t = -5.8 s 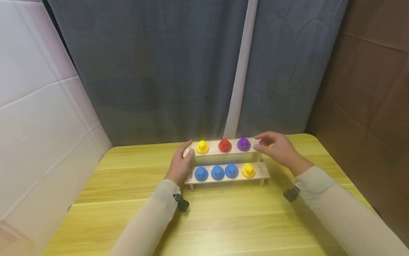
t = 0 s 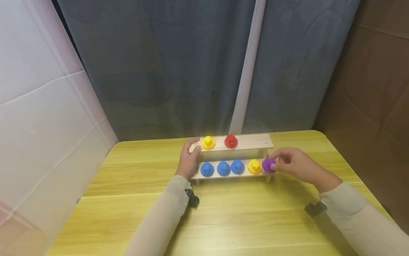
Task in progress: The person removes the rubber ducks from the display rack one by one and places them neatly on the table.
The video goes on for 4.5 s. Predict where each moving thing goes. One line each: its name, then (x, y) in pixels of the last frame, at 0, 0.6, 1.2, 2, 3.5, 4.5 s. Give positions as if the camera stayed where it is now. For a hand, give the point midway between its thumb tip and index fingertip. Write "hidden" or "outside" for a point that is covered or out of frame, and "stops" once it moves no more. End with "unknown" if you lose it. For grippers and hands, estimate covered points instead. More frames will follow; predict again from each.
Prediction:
purple rubber duck: (269, 166) (268, 176) (267, 182) (264, 190) stops
right hand: (260, 164) (259, 175) (258, 181) (256, 189) (255, 184) (247, 155)

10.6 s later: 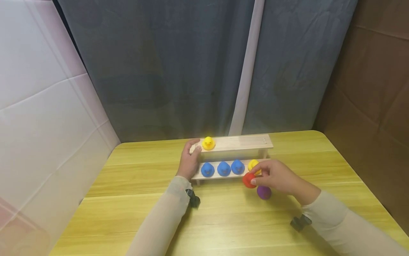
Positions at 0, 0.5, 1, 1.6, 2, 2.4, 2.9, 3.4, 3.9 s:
red rubber duck: (250, 180) (250, 184) (249, 189) stops
right hand: (242, 178) (242, 182) (240, 187) (238, 190) (238, 191) (238, 191) (240, 191) (243, 177) (259, 143)

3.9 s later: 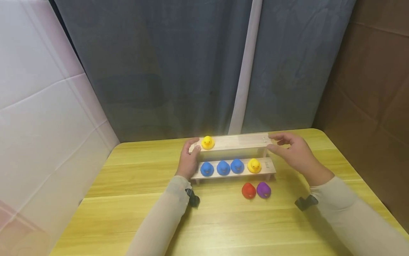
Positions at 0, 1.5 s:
right hand: (258, 142) (247, 139)

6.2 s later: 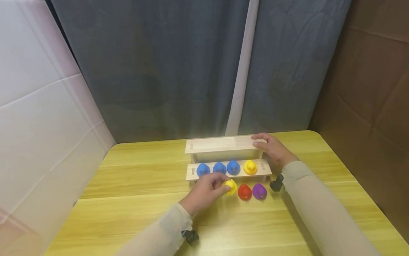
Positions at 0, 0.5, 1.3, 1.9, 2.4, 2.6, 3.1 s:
left hand: (222, 185) (224, 190) (222, 191) (221, 192) (218, 184) (213, 178) (200, 167)

